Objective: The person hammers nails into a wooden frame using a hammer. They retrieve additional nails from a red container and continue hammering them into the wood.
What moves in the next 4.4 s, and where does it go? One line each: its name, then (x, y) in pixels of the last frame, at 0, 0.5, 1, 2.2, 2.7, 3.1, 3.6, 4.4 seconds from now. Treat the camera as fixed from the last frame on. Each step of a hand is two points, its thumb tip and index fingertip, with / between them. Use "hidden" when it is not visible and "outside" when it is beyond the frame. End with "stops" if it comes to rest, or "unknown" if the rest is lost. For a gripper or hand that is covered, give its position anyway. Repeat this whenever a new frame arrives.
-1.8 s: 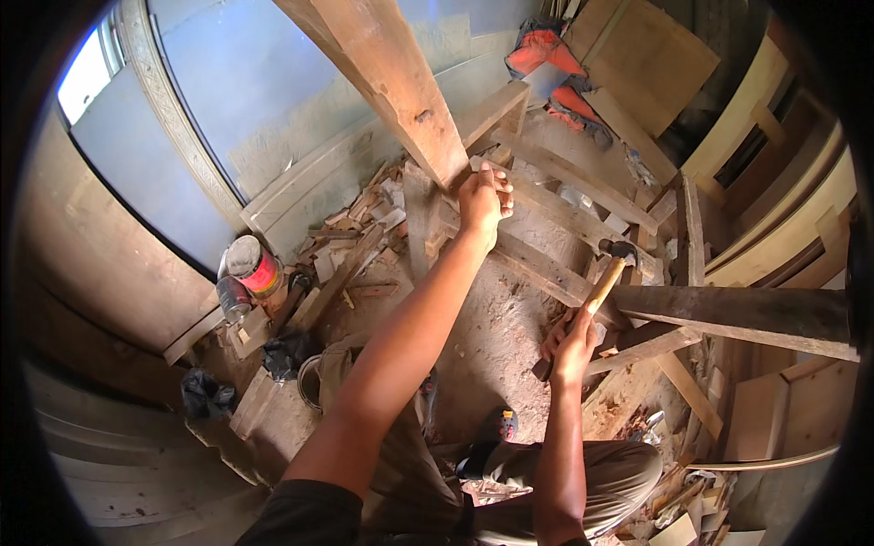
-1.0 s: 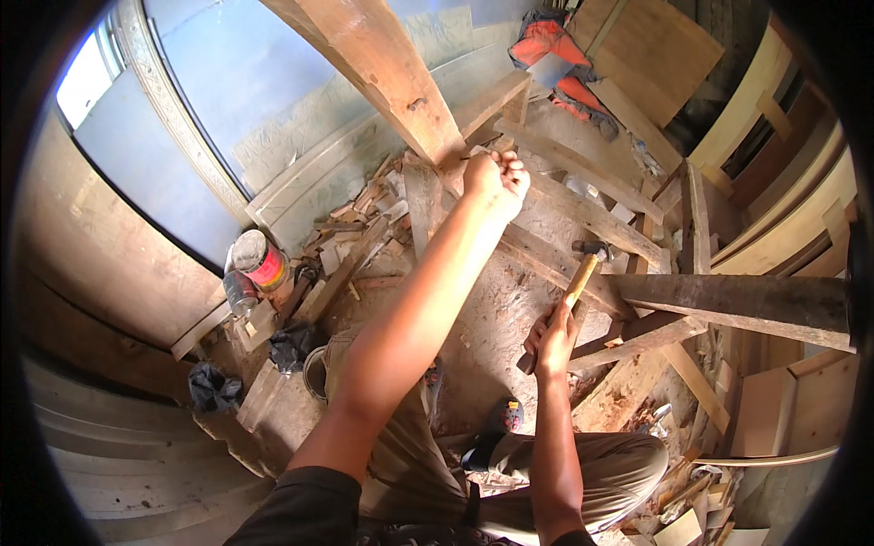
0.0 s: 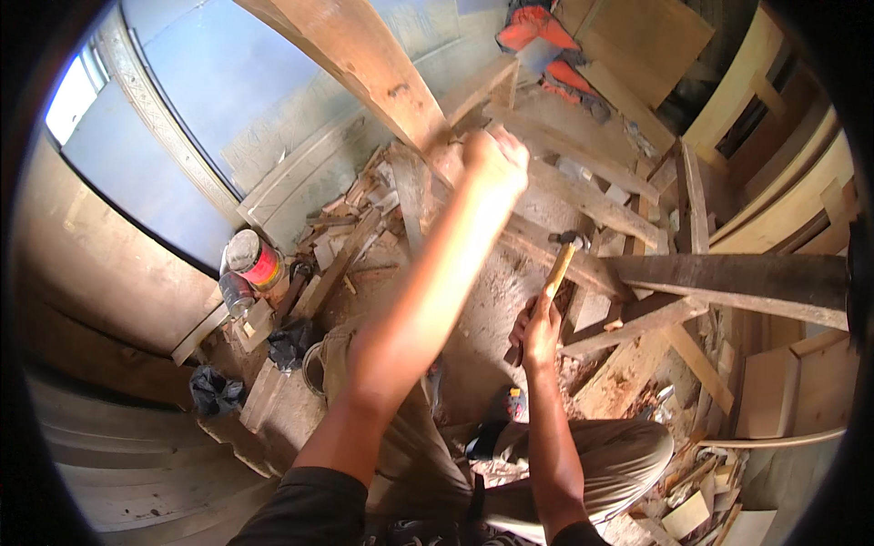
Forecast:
claw hammer with wooden handle: (553, 283) (552, 291) (570, 287) (551, 239) (550, 260) (553, 252) (566, 256) (553, 283)
long metal nail: (463, 138) (495, 190) (519, 234) (515, 229) (521, 230) (520, 230) (517, 226) (508, 232)
left hand: (479, 132)/(482, 137) (604, 135)/(618, 173) (518, 244)/(513, 265) (510, 234)/(505, 246) (513, 236)/(505, 248) (513, 237)/(509, 256) (510, 233)/(503, 246) (496, 234)/(494, 242)
right hand: (554, 287)/(533, 311) (554, 288)/(531, 312) (571, 290)/(547, 311) (548, 256)/(541, 276) (547, 272)/(546, 295) (550, 264)/(546, 283) (562, 263)/(554, 296) (548, 294)/(540, 318)

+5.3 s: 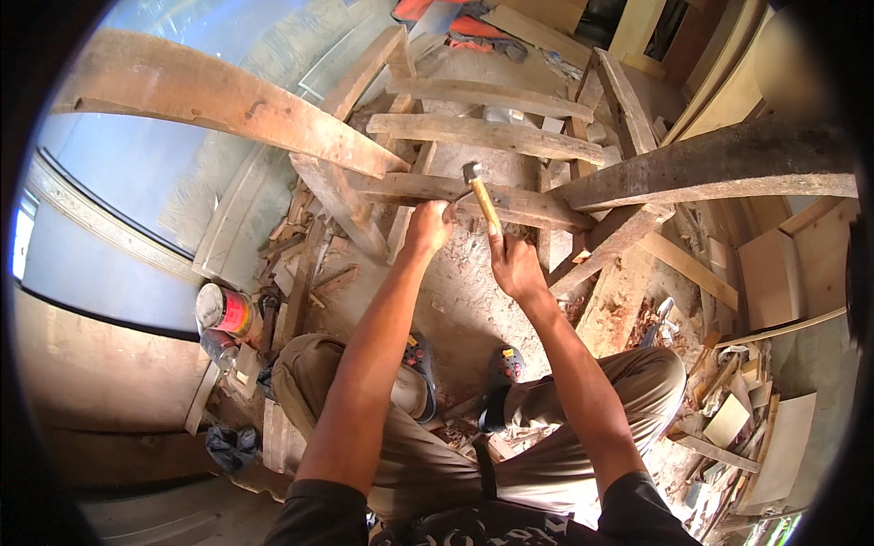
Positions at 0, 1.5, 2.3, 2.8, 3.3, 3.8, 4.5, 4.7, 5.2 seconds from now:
claw hammer with wooden handle: (492, 218) (494, 202) (522, 232) (520, 234) (532, 232) (528, 234) (515, 231) (505, 213) (500, 219)
long metal nail: (460, 198) (463, 193) (447, 193) (456, 190) (478, 193) stops
left hand: (454, 206)/(451, 211) (444, 213)/(443, 211) (443, 205)/(442, 217) (440, 200)/(441, 195) (462, 195)/(462, 189) stops
right hand: (492, 230)/(502, 251) (493, 215)/(500, 237) (520, 242)/(522, 266) (517, 243)/(523, 272) (533, 241)/(528, 272) (528, 244)/(525, 273) (515, 240)/(512, 270) (503, 223)/(505, 257) (494, 221)/(498, 247)

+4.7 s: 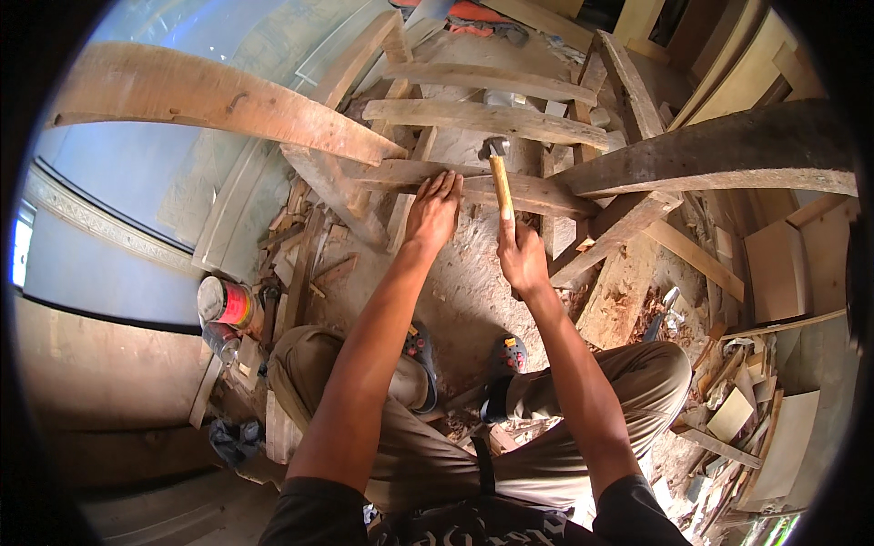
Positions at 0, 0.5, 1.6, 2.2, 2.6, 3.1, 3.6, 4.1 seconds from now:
claw hammer with wooden handle: (505, 201) (500, 208) (506, 204) (495, 213) (499, 201) (507, 189) (513, 194) (547, 221)
left hand: (455, 201)/(455, 176) (454, 202)/(461, 175) (455, 209)/(459, 180) (452, 219)/(451, 183) (450, 211)/(452, 178) (451, 209)/(454, 181) (449, 210)/(453, 179) (463, 187)/(457, 180)
right hand: (504, 211)/(506, 246) (493, 210)/(499, 236) (505, 214)/(510, 239) (492, 222)/(500, 249) (497, 207)/(504, 238) (504, 202)/(510, 234) (510, 200)/(518, 215) (548, 232)/(546, 265)

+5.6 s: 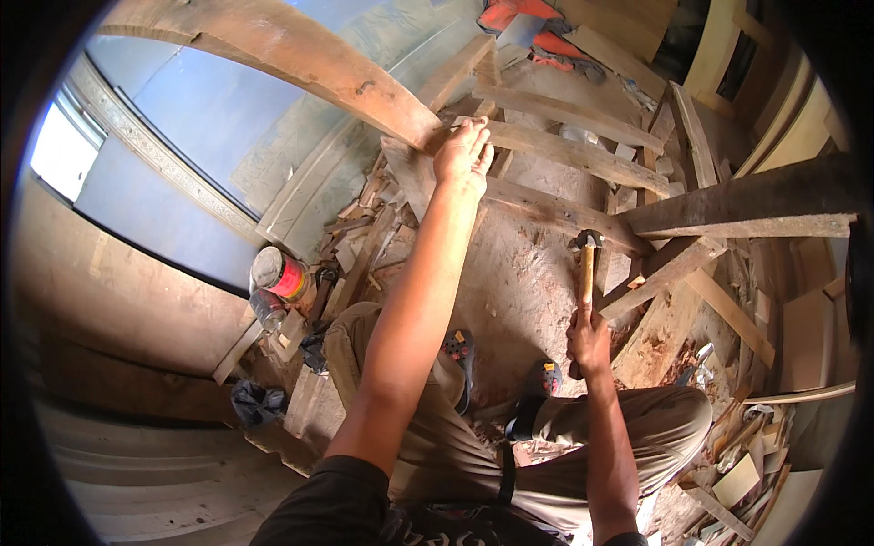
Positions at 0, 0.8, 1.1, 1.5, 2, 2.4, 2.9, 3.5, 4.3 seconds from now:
claw hammer with wooden handle: (586, 285) (512, 162) (510, 162) (536, 170) (529, 179) (510, 175) (548, 173) (583, 182) (531, 173)
left hand: (464, 119)/(469, 118) (451, 122)/(457, 120) (450, 121)/(456, 121) (451, 123)/(456, 120) (439, 169)/(437, 185) (425, 153)/(370, 128) (447, 130)/(380, 108) (443, 132)/(376, 115) (443, 131)/(378, 115)
right hand: (585, 295)/(573, 324) (522, 170)/(504, 213) (522, 167)/(505, 214) (534, 176)/(512, 221) (538, 190)/(509, 229) (517, 186)/(490, 222) (541, 180)/(510, 218) (565, 187)/(525, 215) (536, 185)/(515, 224)

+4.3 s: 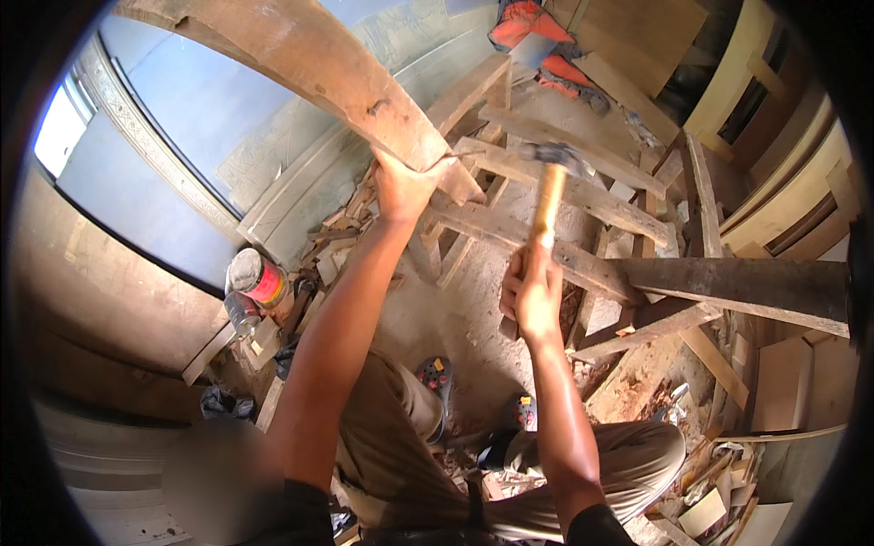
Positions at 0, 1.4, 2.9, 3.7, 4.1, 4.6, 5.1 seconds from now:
claw hammer with wooden handle: (545, 221) (587, 237) (553, 222) (568, 239) (521, 211) (554, 228) (542, 231)
right hand: (548, 235)/(520, 271) (578, 249)/(533, 280) (567, 238)/(521, 268) (560, 248)/(519, 272) (531, 228)/(507, 270) (544, 242)/(507, 273) (539, 242)/(509, 283)

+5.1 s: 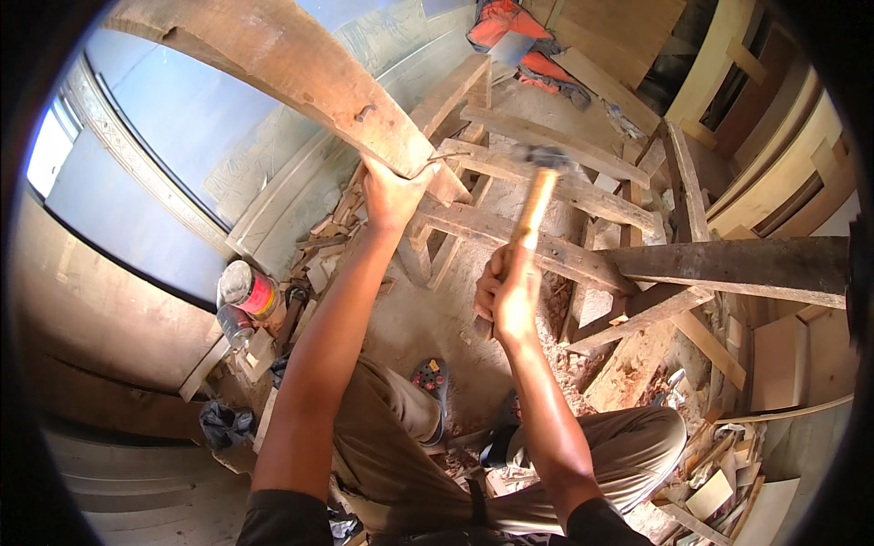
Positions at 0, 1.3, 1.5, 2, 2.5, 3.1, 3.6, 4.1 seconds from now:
claw hammer with wooden handle: (530, 222) (540, 224) (523, 212) (491, 221) (508, 232) (550, 227) (502, 221) (603, 239)
right hand: (528, 234)/(501, 275) (538, 239)/(499, 273) (539, 226)/(498, 267) (509, 231)/(478, 269) (499, 253)/(467, 288) (549, 236)/(510, 266) (537, 231)/(501, 265) (575, 238)/(524, 260)

